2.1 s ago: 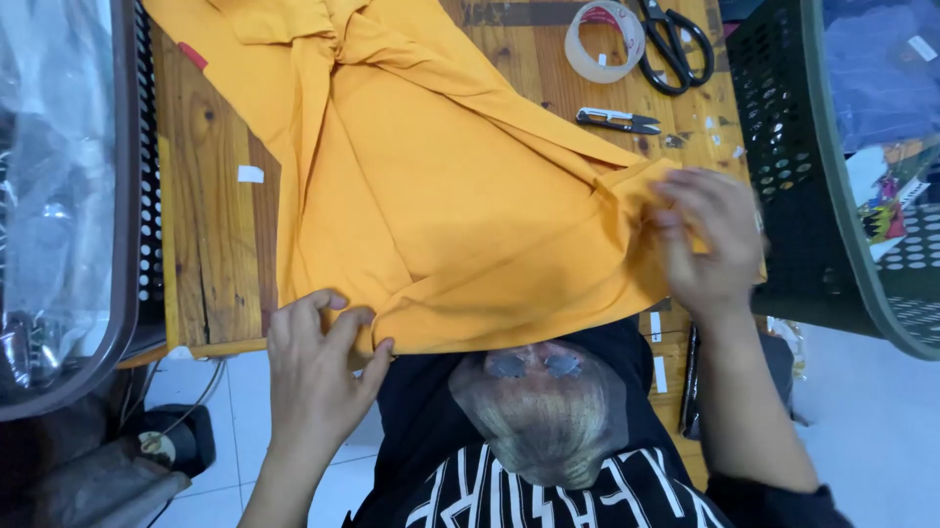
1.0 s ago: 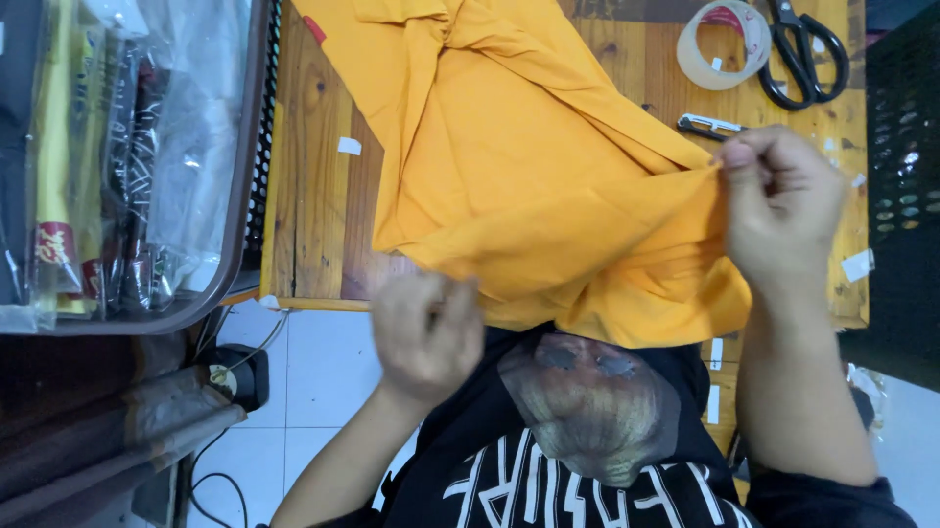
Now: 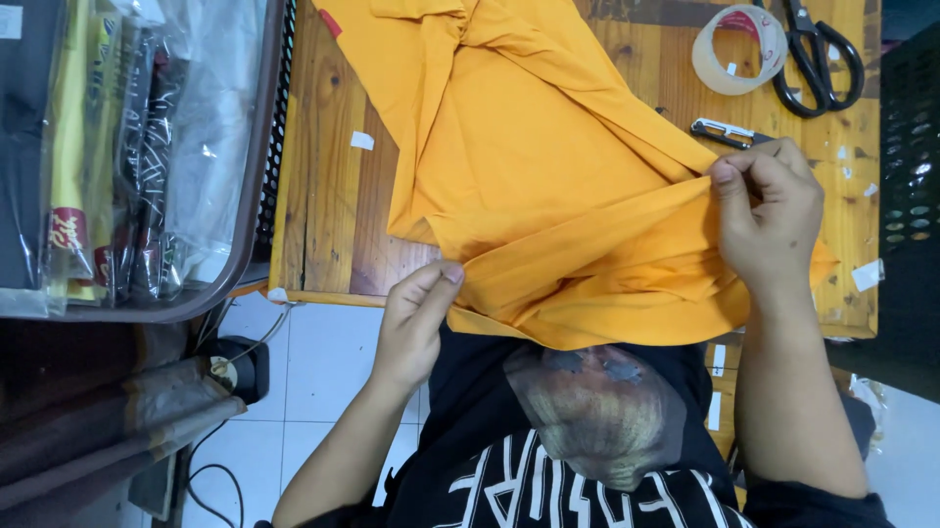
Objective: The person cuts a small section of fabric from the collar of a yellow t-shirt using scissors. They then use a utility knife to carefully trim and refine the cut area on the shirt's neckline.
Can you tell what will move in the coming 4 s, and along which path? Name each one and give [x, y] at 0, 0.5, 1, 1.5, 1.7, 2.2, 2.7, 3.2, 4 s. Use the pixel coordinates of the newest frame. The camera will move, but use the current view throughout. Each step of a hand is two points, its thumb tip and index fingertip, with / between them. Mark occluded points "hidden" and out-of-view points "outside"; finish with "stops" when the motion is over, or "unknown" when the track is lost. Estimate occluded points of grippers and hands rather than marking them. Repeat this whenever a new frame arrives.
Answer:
yellow t-shirt: [543, 176] [539, 179] [542, 180] [540, 181] [541, 194] [537, 185] [580, 200] [586, 214] [574, 185]
left hand: [455, 269]/[459, 301] [477, 281]/[481, 298] [459, 295]/[467, 288] [482, 320]/[472, 303] [490, 439]/[493, 444] [437, 220]/[435, 167] [686, 468]/[751, 445] [438, 246]/[424, 239] [507, 237]/[498, 233]
right hand: [722, 159]/[717, 172] [742, 153]/[730, 166] [756, 148]/[746, 167] [755, 151]/[742, 172] [716, 307]/[671, 286] [670, 224]/[682, 187] [779, 260]/[768, 237] [545, 314]/[539, 294] [528, 224]/[532, 188]

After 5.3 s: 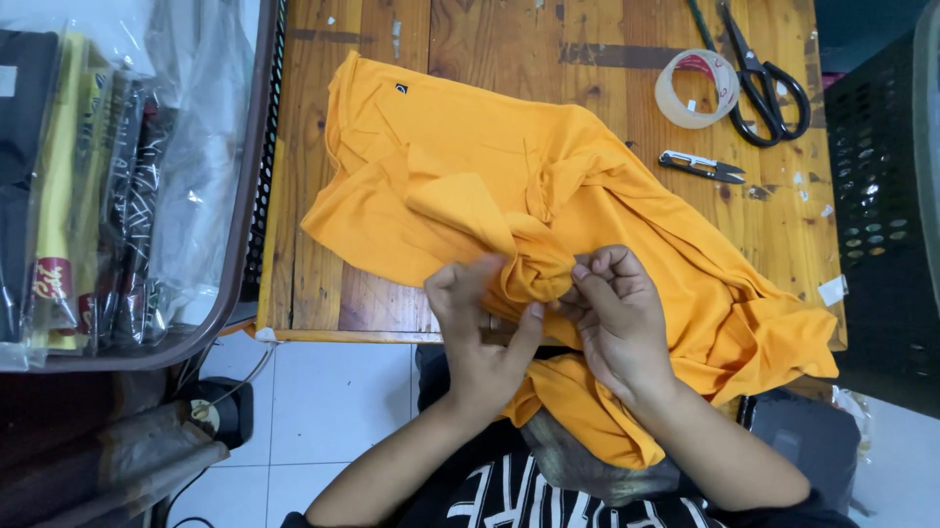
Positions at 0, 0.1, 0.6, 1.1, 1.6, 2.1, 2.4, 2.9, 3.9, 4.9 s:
yellow t-shirt: [566, 235] [567, 229] [596, 235] [600, 182] [594, 174] [593, 170] [584, 176] [578, 171] [580, 165] [582, 153]
large black scissors: [758, 81] [758, 81] [758, 81] [762, 47] [781, 60] [760, 75] [701, 113] [683, 115] [679, 121] [676, 118]
left hand: [534, 302]/[490, 260] [553, 300]/[567, 275] [630, 118]/[624, 107] [619, 69]/[615, 73] [596, 73]/[603, 96] [607, 80]/[597, 108] [601, 92]/[596, 116] [600, 98]/[596, 119] [607, 92]/[595, 116] [601, 62]/[604, 97]
right hand: [578, 270]/[600, 271] [583, 268]/[604, 269] [679, 129]/[688, 118] [771, 57]/[772, 32] [781, 63]/[813, 22] [751, 88]/[779, 8] [690, 167]/[692, 71] [679, 152]/[677, 81] [671, 144]/[666, 90] [670, 136]/[660, 90]

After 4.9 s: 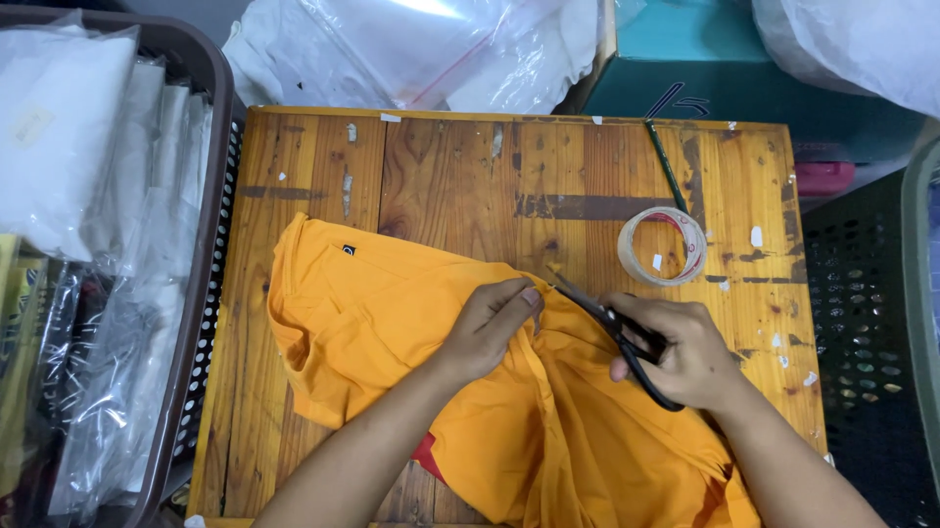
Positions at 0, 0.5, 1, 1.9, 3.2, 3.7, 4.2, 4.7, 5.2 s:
yellow t-shirt: [507, 390] [510, 390] [509, 394] [508, 396] [504, 397] [478, 441] [478, 441] [471, 435] [401, 437]
large black scissors: [620, 329] [610, 332] [611, 327] [613, 331] [721, 260] [717, 259] stops
left hand: [532, 282]/[533, 325] [546, 299]/[558, 297] [552, 305]/[556, 294] [548, 307]/[553, 307] [595, 378]/[571, 375] [491, 393]/[490, 395] [263, 425]/[258, 446] [320, 278]/[312, 280] [386, 323]/[366, 309]
right hand: [604, 375]/[602, 300] [577, 376]/[594, 303] [581, 355]/[597, 297] [584, 347]/[600, 302] [706, 266]/[741, 243] [715, 267]/[745, 234] [712, 242]/[737, 227] [600, 345]/[604, 310] [385, 327]/[376, 305]

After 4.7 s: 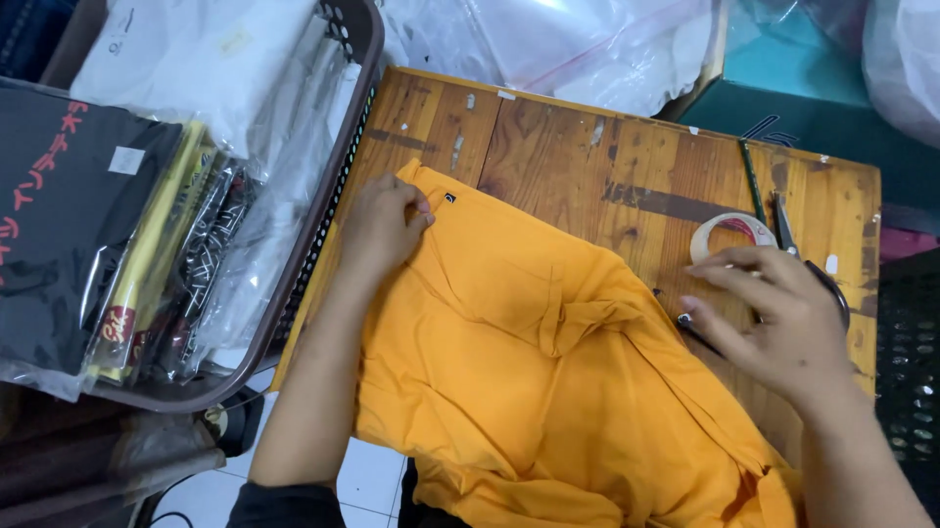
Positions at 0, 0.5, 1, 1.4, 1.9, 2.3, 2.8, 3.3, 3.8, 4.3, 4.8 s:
yellow t-shirt: [543, 367] [492, 344] [493, 323] [502, 320] [505, 326] [508, 330] [509, 326] [505, 325] [511, 327] [515, 323] [515, 320]
left hand: [429, 213]/[422, 213] [492, 251]/[480, 235] [496, 243]/[501, 237] [494, 235]/[504, 229] [495, 252]/[496, 239] [508, 260]/[498, 241] [489, 231]/[486, 239] [499, 255]/[480, 242] [494, 260]/[478, 221] [505, 254]/[488, 195] [509, 254]/[496, 197]
right hand: [686, 301]/[694, 273] [494, 252]/[491, 231] [522, 230]/[515, 211] [516, 229]/[505, 226] [519, 228]/[521, 212] [507, 240]/[508, 236] [525, 233]/[520, 227] [531, 241]/[524, 224] [529, 233]/[522, 224] [521, 237]/[510, 243] [527, 237]/[519, 242]

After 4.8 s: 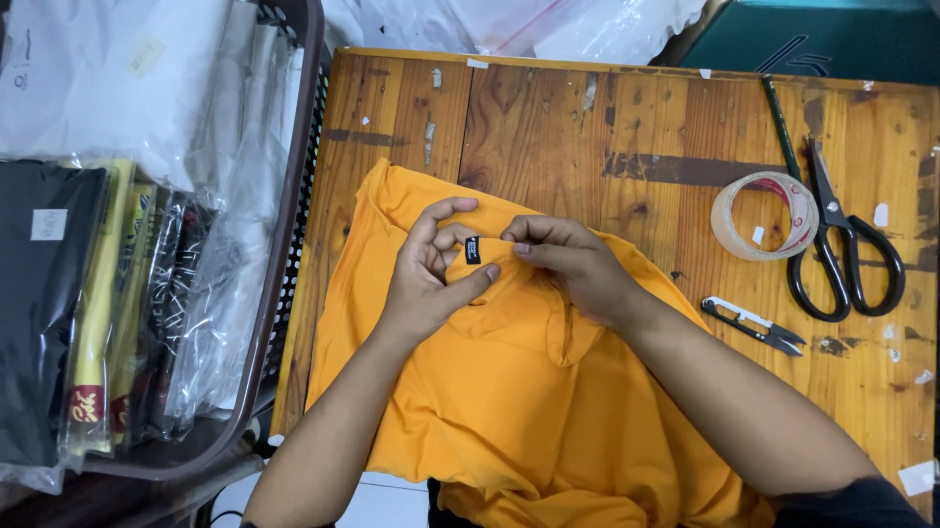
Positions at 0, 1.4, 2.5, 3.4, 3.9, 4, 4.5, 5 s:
yellow t-shirt: [511, 359] [512, 366] [516, 366] [533, 359] [509, 362] [512, 364] [522, 360] [519, 352]
small black and white thread snips: [752, 324] [752, 324] [752, 324] [744, 314] [738, 307] [737, 305] [576, 301] [551, 312]
left hand: [497, 272]/[473, 205] [482, 258]/[476, 221] [493, 274]/[493, 223] [490, 281]/[457, 292] [480, 270]/[467, 291] [482, 271]/[478, 286] [499, 297]/[497, 275] [499, 300]/[501, 278]
right hand: [515, 253]/[506, 261] [522, 242]/[516, 216] [521, 246]/[511, 217] [699, 303]/[700, 286] [722, 313]/[718, 285] [706, 319]/[736, 290] [586, 296]/[568, 278] [559, 319]/[557, 287]

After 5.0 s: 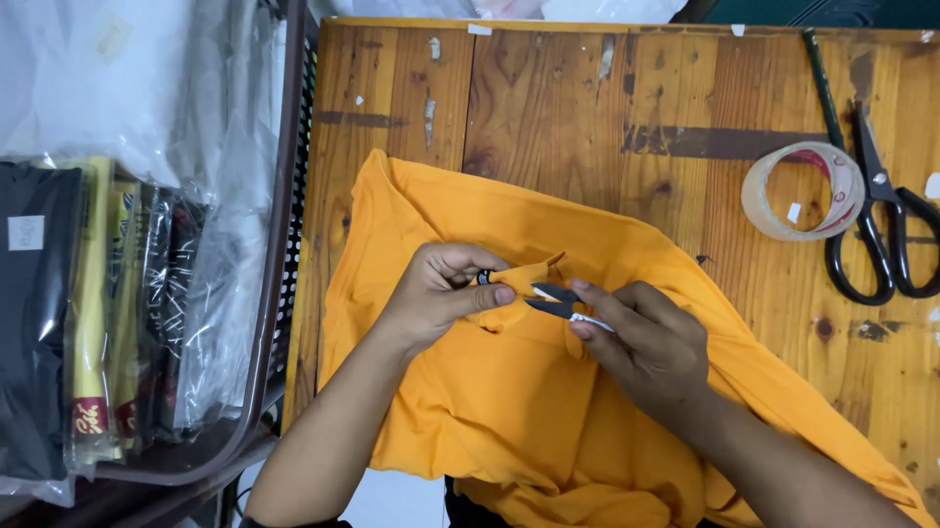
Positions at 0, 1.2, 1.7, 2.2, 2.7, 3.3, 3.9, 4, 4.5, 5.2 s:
yellow t-shirt: [536, 352] [536, 356] [535, 356] [530, 371] [542, 372] [534, 363] stops
small black and white thread snips: [570, 307] [574, 297] [563, 302] [612, 244] [669, 140] [678, 109] [561, 290] stops
tiny white scrap: hidden hidden hidden [540, 260] [621, 151] [649, 130] [680, 107] stops
left hand: [512, 296]/[514, 271] [548, 305]/[547, 255] [492, 254]/[496, 246] [521, 289]/[537, 260] [515, 284]/[528, 244] [508, 286]/[519, 244] [500, 272]/[510, 237] stops
right hand: [579, 317]/[577, 283] [607, 291]/[565, 308] [588, 300]/[559, 320] [562, 269]/[571, 251] [623, 150]/[653, 179] [678, 121]/[685, 141] [565, 296]/[563, 266] [565, 293]/[560, 265] stops

